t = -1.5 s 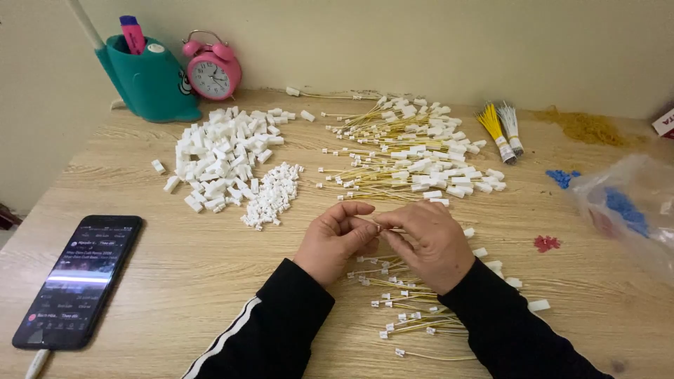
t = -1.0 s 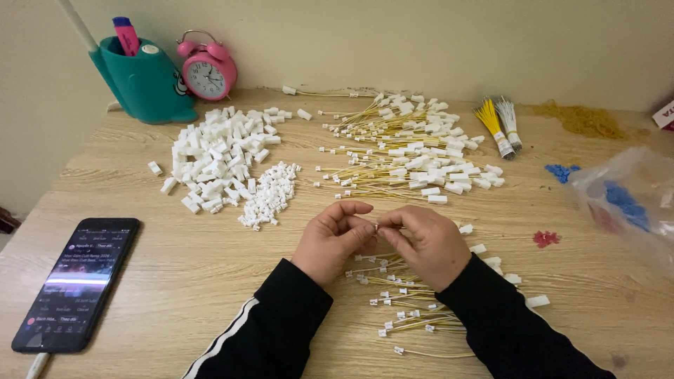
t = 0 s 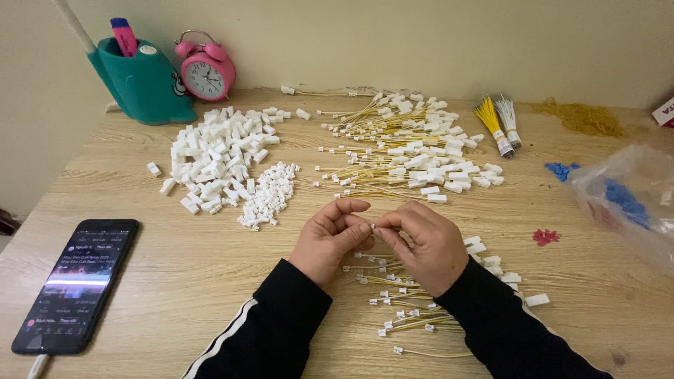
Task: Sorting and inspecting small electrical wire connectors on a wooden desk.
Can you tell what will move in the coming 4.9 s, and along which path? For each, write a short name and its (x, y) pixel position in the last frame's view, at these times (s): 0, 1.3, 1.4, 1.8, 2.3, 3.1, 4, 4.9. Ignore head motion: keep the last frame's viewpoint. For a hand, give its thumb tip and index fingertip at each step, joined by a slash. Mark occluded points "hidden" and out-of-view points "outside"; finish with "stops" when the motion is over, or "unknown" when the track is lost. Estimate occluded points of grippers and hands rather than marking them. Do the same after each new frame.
yellow wire with white connectors: (405, 234) (408, 238) (409, 236) (406, 253) (406, 253) (406, 253) hidden hidden
yellow wire with white connectors: hidden hidden hidden hidden (385, 195) (402, 222) stops
yellow wire with white connectors: hidden hidden hidden hidden hidden (383, 199) (385, 217) (372, 211)
left hand: (371, 226)/(367, 207) (378, 233)/(376, 208) (378, 233)/(375, 207) (376, 232)/(381, 218) (356, 221)/(352, 196) (346, 205)/(351, 196) (345, 205)/(348, 203) (354, 212)/(330, 189)
right hand: (382, 224)/(376, 225) (386, 235)/(383, 232) (387, 233)/(383, 230) (414, 208)/(414, 207) (404, 199)/(412, 203) (428, 231)/(433, 236) (422, 226)/(415, 242) (422, 228)/(413, 225)

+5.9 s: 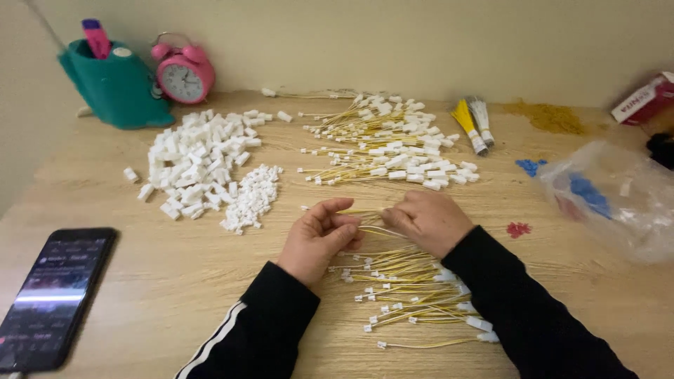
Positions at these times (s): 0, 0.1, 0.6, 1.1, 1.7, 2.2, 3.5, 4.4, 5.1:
yellow wire with white connectors: (348, 213) (347, 198) (364, 208) stops
left hand: (355, 230)/(350, 203) (352, 229)/(348, 204) (333, 228)/(332, 208) (332, 228)/(335, 211) (332, 233)/(335, 216) (333, 234)/(336, 217) (352, 231)/(351, 211) (354, 228)/(351, 209) (360, 226)/(351, 213)
right hand: (382, 207)/(405, 227) (382, 206)/(388, 216) (544, 208)/(538, 203) (532, 231)/(522, 232) (544, 244)/(531, 248) (529, 256)/(527, 252) (375, 220)/(373, 216) (372, 229)/(360, 228) (365, 225)/(351, 211)

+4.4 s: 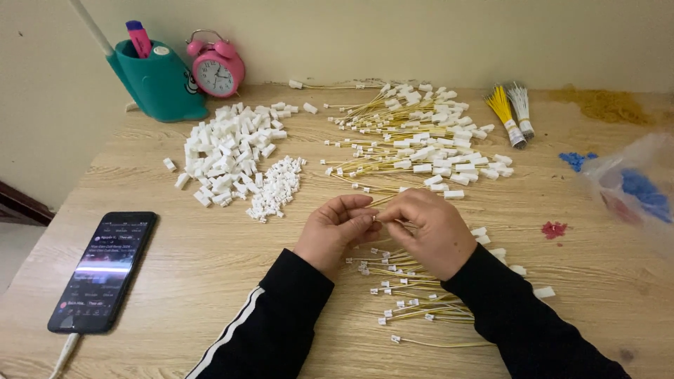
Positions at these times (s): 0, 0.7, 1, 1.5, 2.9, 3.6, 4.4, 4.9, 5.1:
right hand: (389, 222)/(377, 220) (383, 218)/(368, 203) (383, 219)/(366, 198) (381, 218)/(365, 191) (383, 216)/(372, 211) (382, 218)/(373, 209) (381, 219)/(375, 214) (377, 222)/(372, 215) (384, 226)/(379, 221)

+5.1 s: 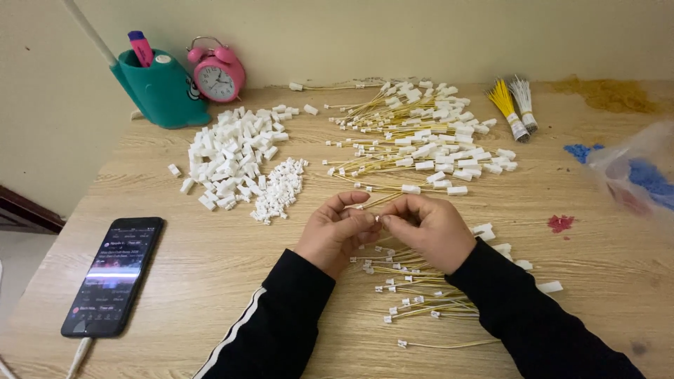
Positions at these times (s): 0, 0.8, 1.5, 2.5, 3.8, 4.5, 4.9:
yellow wire with white connectors: (384, 200) (389, 197) (391, 198) (410, 200) (408, 216) stops
left hand: (375, 220)/(367, 200) (379, 232)/(383, 209) (361, 207)/(360, 194) (355, 205)/(358, 197) (348, 211)/(351, 200) (362, 214)/(361, 202) (365, 214)/(365, 201)
right hand: (387, 223)/(381, 218) (426, 191)/(424, 186) (419, 196)/(419, 186) (453, 206)/(452, 193) (587, 244)/(583, 246) (564, 234)/(570, 239) (462, 222)/(462, 221)

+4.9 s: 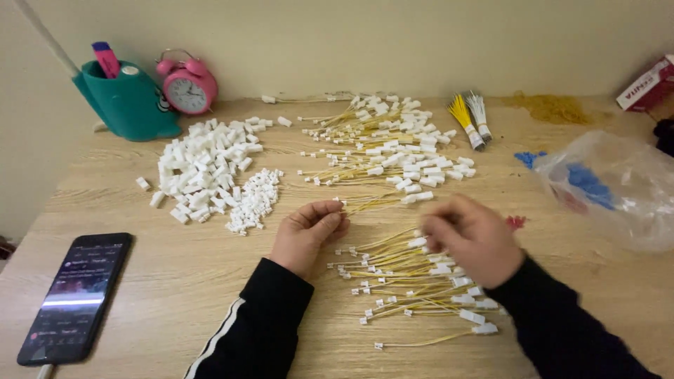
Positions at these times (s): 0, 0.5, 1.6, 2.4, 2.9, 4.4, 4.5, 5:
yellow wire with white connectors: (384, 219) (378, 217) (383, 221) (381, 223) (380, 226) (384, 226) (385, 227) (387, 237)
left hand: (339, 218)/(339, 206) (339, 217)/(340, 207) (350, 223)/(347, 206) (348, 219)/(345, 206) (345, 219)/(340, 204) (352, 227)/(347, 209) (352, 227)/(348, 207) (346, 239)/(352, 206)
right hand: (428, 221)/(428, 220) (358, 229)/(357, 220) (356, 218)/(352, 213) (357, 216)/(353, 214) (356, 218)/(351, 217) (359, 227)/(353, 223) (360, 226)/(352, 225) (402, 203)/(397, 194)

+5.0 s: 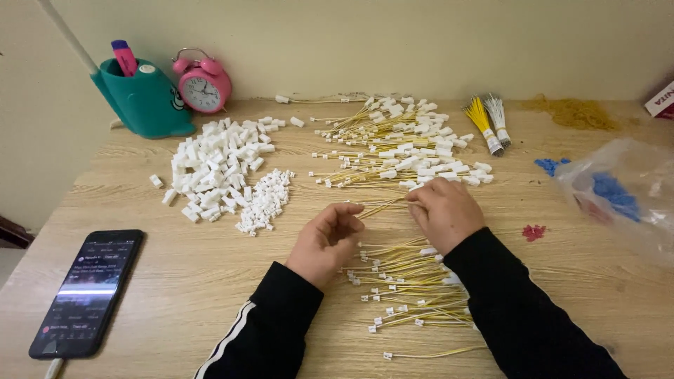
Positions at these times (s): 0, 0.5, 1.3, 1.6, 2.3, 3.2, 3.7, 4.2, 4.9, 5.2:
yellow wire with white connectors: (384, 205) (384, 206) (382, 210) (390, 203) (387, 228) (386, 233) (394, 228) stops
left hand: (356, 245)/(363, 212) (346, 236)/(354, 207) (347, 217)/(351, 208) (347, 218)/(346, 210) (341, 223)/(344, 216) (342, 226)/(345, 217) (351, 224)/(353, 215) (356, 222)/(358, 213) stops
right hand: (414, 209)/(410, 200) (415, 211)/(416, 208) (415, 208)/(419, 209) (466, 205)/(466, 203) (543, 245)/(531, 245) (523, 249)/(526, 254) (446, 233)/(442, 223) (364, 222)/(359, 220) stops

